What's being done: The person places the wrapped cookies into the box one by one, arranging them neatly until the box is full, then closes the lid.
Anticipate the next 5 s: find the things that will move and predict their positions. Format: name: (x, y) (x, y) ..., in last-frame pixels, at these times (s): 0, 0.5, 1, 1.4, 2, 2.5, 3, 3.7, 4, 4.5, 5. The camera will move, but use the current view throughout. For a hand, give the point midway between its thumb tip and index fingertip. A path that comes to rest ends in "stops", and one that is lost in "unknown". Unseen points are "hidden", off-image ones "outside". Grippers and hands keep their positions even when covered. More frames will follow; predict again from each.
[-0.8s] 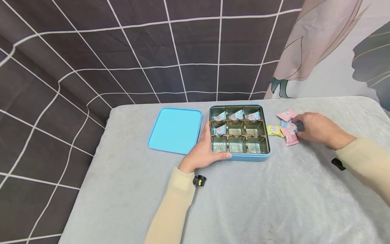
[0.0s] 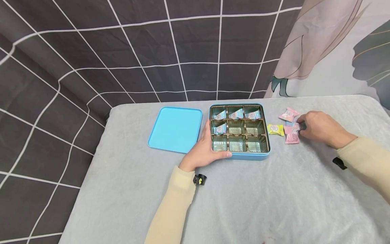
blue wrapped cookie: (295, 126) (299, 126) (303, 126) (306, 124) (306, 120) (303, 118) (297, 116) (285, 114) (280, 114) (273, 114) (263, 115)
right hand: (306, 127) (311, 127) (317, 126) (320, 124) (320, 119) (314, 118) (308, 117) (296, 115) (291, 115) (282, 116) (272, 116)

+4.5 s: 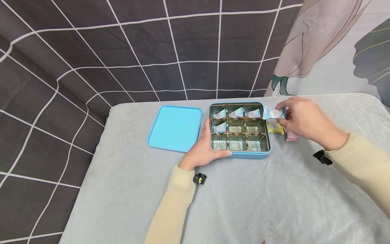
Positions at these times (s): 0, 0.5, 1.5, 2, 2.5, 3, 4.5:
blue wrapped cookie: (273, 113) (263, 114) (245, 120) (239, 123) (237, 125) (236, 127) (236, 128)
right hand: (283, 115) (272, 115) (252, 121) (246, 124) (244, 125) (241, 128) (240, 128)

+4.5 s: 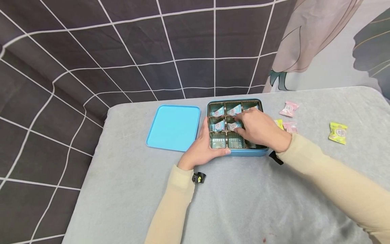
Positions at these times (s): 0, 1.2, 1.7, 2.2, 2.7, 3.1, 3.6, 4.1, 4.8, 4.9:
yellow wrapped cookie: (338, 133) (338, 133) (338, 133) (338, 133) (338, 133) (336, 133) (336, 132) (333, 132) stops
right hand: (239, 126) (252, 129) (280, 127) (316, 131) (347, 139) (343, 140) (348, 138) stops

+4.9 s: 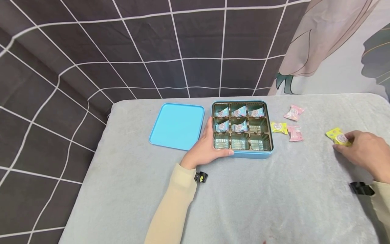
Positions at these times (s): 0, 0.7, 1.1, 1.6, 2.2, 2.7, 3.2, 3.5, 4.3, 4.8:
yellow wrapped cookie: (338, 137) (338, 137) (335, 135) (331, 133) (321, 130) (312, 127) (299, 126) (291, 125) (274, 126) (264, 125)
right hand: (352, 143) (351, 141) (350, 142) (344, 138) (328, 134) (317, 132) (305, 130) (298, 129) (280, 129) (272, 126)

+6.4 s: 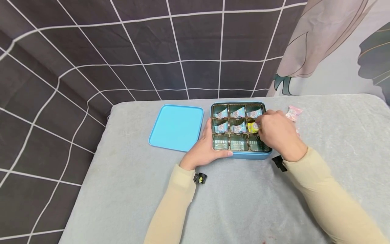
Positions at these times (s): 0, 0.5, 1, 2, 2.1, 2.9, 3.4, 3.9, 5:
right hand: (265, 127) (266, 128) (263, 128) (275, 117) (278, 117) (280, 125) stops

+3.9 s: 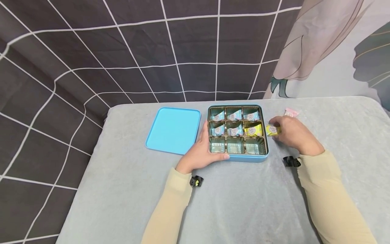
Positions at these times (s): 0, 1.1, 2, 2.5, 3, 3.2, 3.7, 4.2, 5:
yellow wrapped cookie: (273, 130) (274, 127) (274, 124) (274, 123) (272, 124) (270, 125) (264, 128) (259, 134) (254, 143)
right hand: (276, 130) (276, 129) (279, 126) (279, 125) (277, 126) (275, 126) (269, 130) (263, 137) (259, 144)

